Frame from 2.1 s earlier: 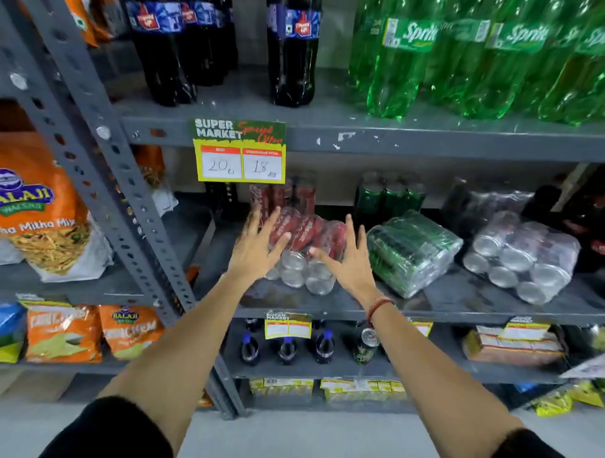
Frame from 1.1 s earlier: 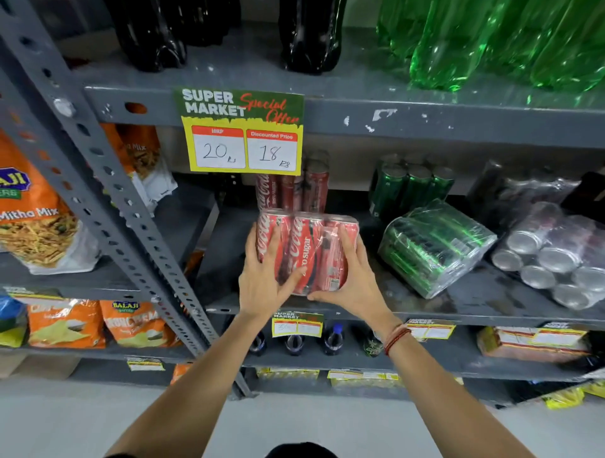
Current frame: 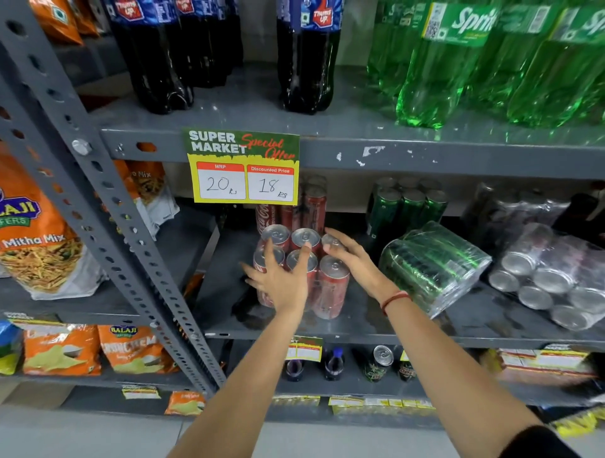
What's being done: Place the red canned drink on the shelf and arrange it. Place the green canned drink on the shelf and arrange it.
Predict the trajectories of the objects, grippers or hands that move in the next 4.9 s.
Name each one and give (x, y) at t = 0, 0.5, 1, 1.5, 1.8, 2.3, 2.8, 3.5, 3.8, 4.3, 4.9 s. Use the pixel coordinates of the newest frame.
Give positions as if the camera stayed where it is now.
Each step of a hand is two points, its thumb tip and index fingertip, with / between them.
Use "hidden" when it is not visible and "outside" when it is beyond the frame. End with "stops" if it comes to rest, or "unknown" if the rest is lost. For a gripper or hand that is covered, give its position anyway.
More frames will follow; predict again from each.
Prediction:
six-pack of red cans: (304, 270) (285, 267) (286, 266) (292, 259) (291, 258) (274, 257) (244, 263) stops
six-pack of green cans: (434, 268) (434, 268) (434, 268) (434, 268) (434, 268) (434, 268) (423, 267) (422, 260) (415, 274) (425, 266) (434, 268)
left hand: (310, 246)/(272, 237) (294, 238)/(292, 220) (327, 283)/(254, 254) (264, 279)/(264, 224) (265, 279)/(265, 223) (312, 280)/(298, 221) (472, 276)/(396, 237) (451, 300)/(404, 227) (422, 320)/(405, 253) (453, 282)/(400, 249) (432, 241)/(419, 223)
right hand: (321, 248)/(323, 230) (287, 290)/(298, 266) (275, 247)/(282, 221) (283, 248)/(313, 227) (284, 247)/(312, 226) (357, 247)/(374, 218) (458, 263)/(457, 227) (455, 286)/(469, 227) (435, 311)/(479, 256) (483, 245)/(484, 218) (474, 267)/(470, 255)

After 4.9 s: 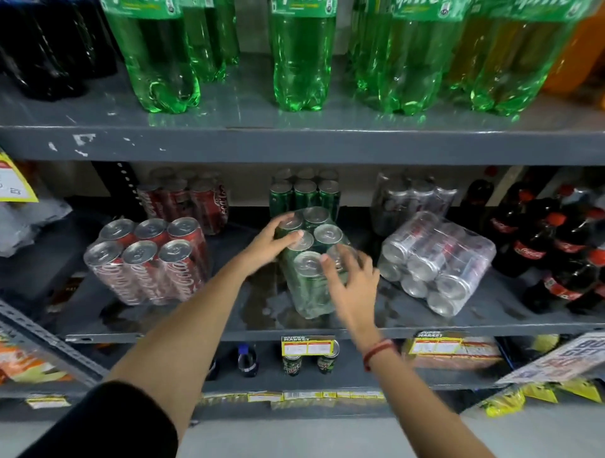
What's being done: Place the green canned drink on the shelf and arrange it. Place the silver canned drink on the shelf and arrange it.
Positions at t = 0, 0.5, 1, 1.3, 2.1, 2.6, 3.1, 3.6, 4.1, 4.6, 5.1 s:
six-pack of silver cans: (438, 262) (438, 262) (438, 262) (438, 262) (430, 261) (425, 261) (431, 257) (432, 261) (435, 262) (447, 264) (445, 265)
left hand: (303, 234)/(298, 215) (342, 276)/(299, 252) (325, 292)/(296, 246) (290, 281)/(289, 233) (431, 256)/(412, 199) (445, 267)/(431, 220) (442, 288)/(414, 220) (417, 298)/(410, 253) (440, 240)/(422, 222) (440, 220)/(435, 212) (520, 283)/(458, 247)
right hand: (322, 259)/(335, 247) (321, 218)/(333, 202) (321, 235)/(329, 216) (317, 245)/(338, 232) (453, 246)/(494, 226) (451, 261)/(483, 230) (449, 276)/(481, 227) (460, 275)/(486, 247) (473, 250)/(478, 233) (488, 266)/(497, 257) (436, 231)/(434, 213)

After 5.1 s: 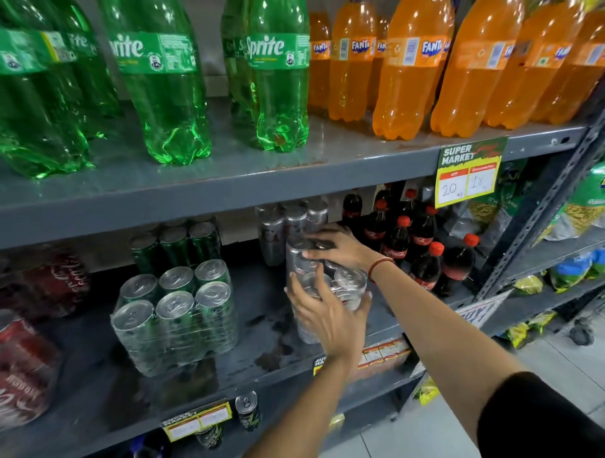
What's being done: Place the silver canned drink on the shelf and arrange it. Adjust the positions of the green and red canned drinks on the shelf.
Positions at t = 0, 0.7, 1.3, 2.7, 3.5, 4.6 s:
six-pack of green cans: (176, 316) (176, 316) (176, 316) (176, 316) (179, 319) (174, 354)
six-pack of silver cans: (324, 285) (312, 274) (317, 280) (328, 296) (343, 290) (343, 290)
left hand: (376, 290)/(323, 268) (314, 288)/(301, 251) (311, 300)/(303, 248) (321, 323)/(311, 265) (167, 336)/(129, 278) (158, 390)/(123, 312)
right hand: (304, 255)/(304, 237) (318, 247)/(342, 243) (326, 256)/(339, 240) (339, 273)/(349, 254) (189, 339)/(207, 265) (185, 379)/(200, 296)

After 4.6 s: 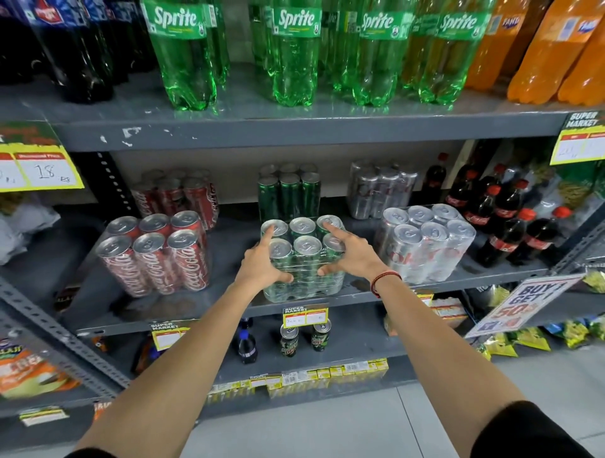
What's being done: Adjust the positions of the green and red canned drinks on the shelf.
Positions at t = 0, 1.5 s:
six-pack of red cans: (157, 252) (193, 254)
left hand: (296, 279)/(270, 224) (147, 274)/(133, 220)
right hand: (316, 274)/(324, 222) (158, 270)/(176, 216)

